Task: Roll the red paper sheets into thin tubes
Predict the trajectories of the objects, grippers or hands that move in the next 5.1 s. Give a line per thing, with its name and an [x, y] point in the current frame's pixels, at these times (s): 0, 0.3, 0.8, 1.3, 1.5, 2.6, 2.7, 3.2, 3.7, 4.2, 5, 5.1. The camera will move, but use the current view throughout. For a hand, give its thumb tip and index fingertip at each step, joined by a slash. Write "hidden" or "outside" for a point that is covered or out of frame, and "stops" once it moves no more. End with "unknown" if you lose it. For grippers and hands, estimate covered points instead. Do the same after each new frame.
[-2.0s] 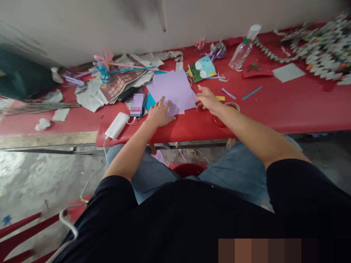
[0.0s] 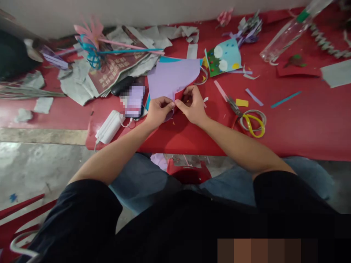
left hand: [177, 103]/[173, 106] [178, 104]/[174, 108] [177, 104]/[173, 108] [171, 104]/[168, 91] [171, 108]/[175, 102] [175, 105]/[175, 106] [174, 105]/[175, 106] [176, 106]/[174, 107] [175, 106]/[174, 107] [177, 106]/[175, 107] [175, 106]/[176, 104] [176, 103]/[180, 98]
right hand: [175, 100]/[185, 95] [172, 104]/[184, 94] [175, 104]/[183, 97] [177, 99]/[182, 106] [178, 98]/[184, 106] [173, 106]/[183, 100] [172, 106]/[183, 100] [176, 106]/[182, 100] [176, 105]/[182, 99] [172, 108]/[183, 100] [174, 99]/[183, 104] [179, 92]/[186, 103]

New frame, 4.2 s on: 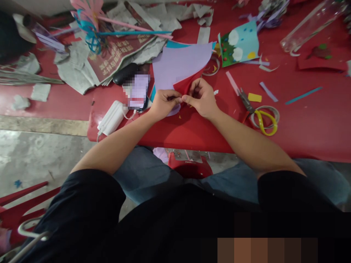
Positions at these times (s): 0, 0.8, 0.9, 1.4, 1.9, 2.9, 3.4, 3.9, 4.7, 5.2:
red paper sheet: [185, 83] [187, 84] [190, 83] [194, 81] [192, 85] [191, 87] [195, 84] [345, 68] [256, 139] [210, 143]
stack of purple and blue paper: [178, 67] [178, 67] [180, 68] [184, 66] [182, 70] [182, 75] [181, 69] [184, 80] stops
left hand: [186, 99]/[183, 100] [182, 98]/[184, 96] [184, 94]/[189, 90] [193, 94]/[192, 89] [194, 93]/[192, 95] [193, 92]/[191, 98] [188, 96]/[194, 82] [208, 137]/[214, 85] [233, 187]/[235, 174] [226, 176]/[213, 167]
right hand: [181, 100]/[192, 91] [184, 90]/[192, 96] [190, 83]/[195, 95] [191, 83]/[201, 97] [197, 77]/[195, 99] [193, 83]/[193, 99] [196, 88]/[205, 99] unknown

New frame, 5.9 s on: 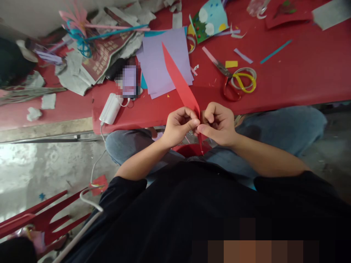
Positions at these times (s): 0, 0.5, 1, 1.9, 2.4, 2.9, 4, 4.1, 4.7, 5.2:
red paper sheet: [184, 89] [184, 91] [215, 75] [210, 104] [210, 102] [206, 102] [203, 98] [203, 97] [200, 101] [200, 101]
left hand: [201, 123]/[194, 121] [198, 121]/[193, 119] [142, 76]/[134, 68] [142, 81]/[133, 72] [139, 78]/[129, 82] [160, 85]/[157, 78] [193, 126]/[193, 126] [193, 127]/[195, 125] [197, 129]/[196, 127] [196, 129]/[196, 126]
right hand: [195, 132]/[212, 123] [197, 131]/[207, 121] [244, 99]/[248, 90] [233, 107]/[238, 103] [235, 106]/[240, 101] [231, 103]/[223, 101] [200, 124]/[199, 119] [199, 126]/[196, 123] [198, 126]/[196, 126] [197, 127]/[196, 126]

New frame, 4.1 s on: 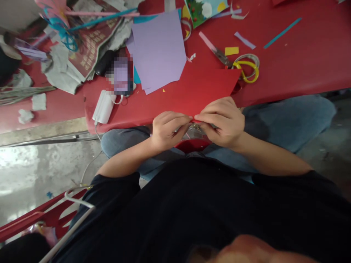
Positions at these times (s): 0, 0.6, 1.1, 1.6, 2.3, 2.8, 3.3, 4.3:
left hand: [190, 125]/[192, 122] [194, 127]/[193, 124] [193, 127]/[193, 123] [191, 126]/[193, 124] [189, 124]/[192, 118] [191, 123]/[190, 121] [187, 120]/[188, 120] [187, 118]/[187, 117]

